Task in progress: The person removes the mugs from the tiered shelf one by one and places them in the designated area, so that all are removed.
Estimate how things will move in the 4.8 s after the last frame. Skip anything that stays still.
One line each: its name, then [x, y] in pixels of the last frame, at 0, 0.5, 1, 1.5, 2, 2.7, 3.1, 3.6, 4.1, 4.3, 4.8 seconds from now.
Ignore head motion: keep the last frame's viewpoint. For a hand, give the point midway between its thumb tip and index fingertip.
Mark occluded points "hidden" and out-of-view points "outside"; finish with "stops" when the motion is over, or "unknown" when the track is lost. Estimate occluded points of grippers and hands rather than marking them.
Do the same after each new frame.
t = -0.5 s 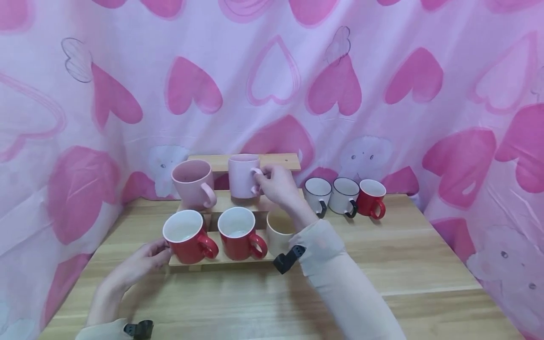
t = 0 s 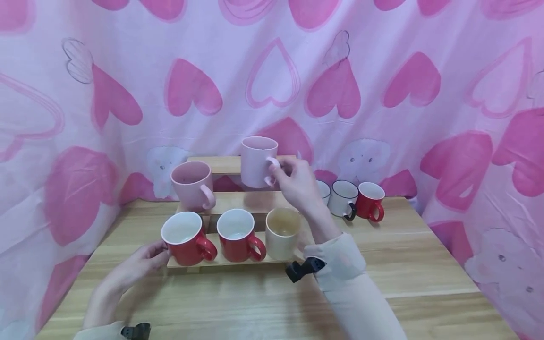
light pink straight mug: [258, 161] [288, 159] [313, 171] [331, 191] [341, 207] [336, 219] [328, 223] [325, 225] stops
right hand: [268, 165] [301, 173] [329, 188] [346, 207] [349, 225] [345, 237] [337, 239] [334, 241] [336, 244] stops

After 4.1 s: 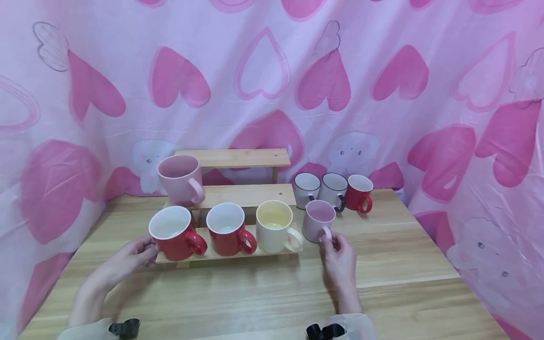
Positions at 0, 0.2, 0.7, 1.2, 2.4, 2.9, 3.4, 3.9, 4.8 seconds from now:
right hand: [325, 237] [325, 237] [323, 239] [325, 236] [332, 203] [256, 193] [191, 177] [190, 184] [192, 189]

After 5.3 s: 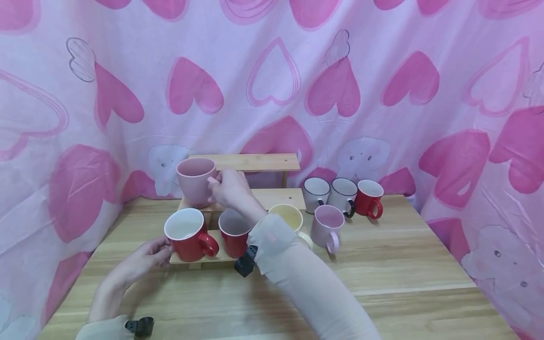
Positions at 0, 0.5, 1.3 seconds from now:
dusty pink tapered mug: [196, 180] [201, 177] [228, 145]
right hand: [208, 185] [213, 177] [248, 148]

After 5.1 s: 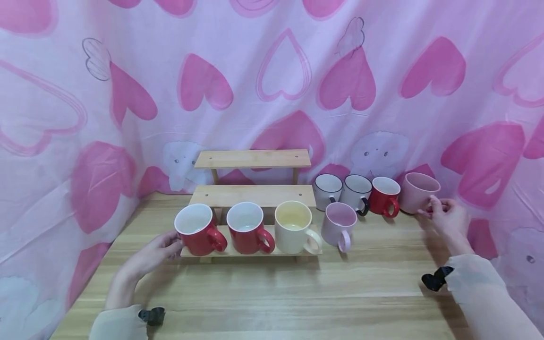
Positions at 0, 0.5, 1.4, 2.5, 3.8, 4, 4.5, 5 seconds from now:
right hand: [437, 200] [430, 201] [431, 201] [405, 203] [307, 245] [306, 246] [310, 240] [314, 236]

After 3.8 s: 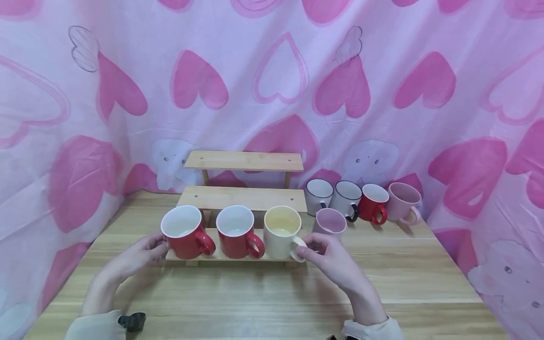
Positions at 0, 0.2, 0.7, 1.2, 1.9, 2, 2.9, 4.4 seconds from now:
cream yellow mug: [282, 231] [282, 231] [283, 230] [286, 228] [309, 216] [314, 214] [370, 203] [365, 229]
right hand: [297, 251] [296, 252] [300, 246] [305, 242] [331, 231] [337, 228] [390, 220] [379, 245]

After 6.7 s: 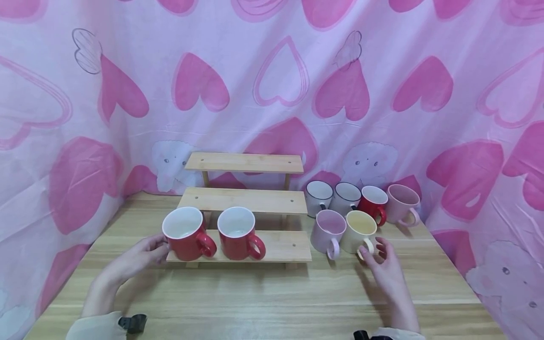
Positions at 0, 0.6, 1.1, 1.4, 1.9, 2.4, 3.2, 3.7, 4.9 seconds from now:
red mug with white interior: [236, 233] [236, 233] [236, 233] [236, 233] [236, 233] [237, 233] [236, 233] [236, 233] [246, 227]
right hand: [371, 245] [374, 247] [350, 238] [316, 237] [264, 239] [251, 249] [250, 249] [252, 249] [261, 242]

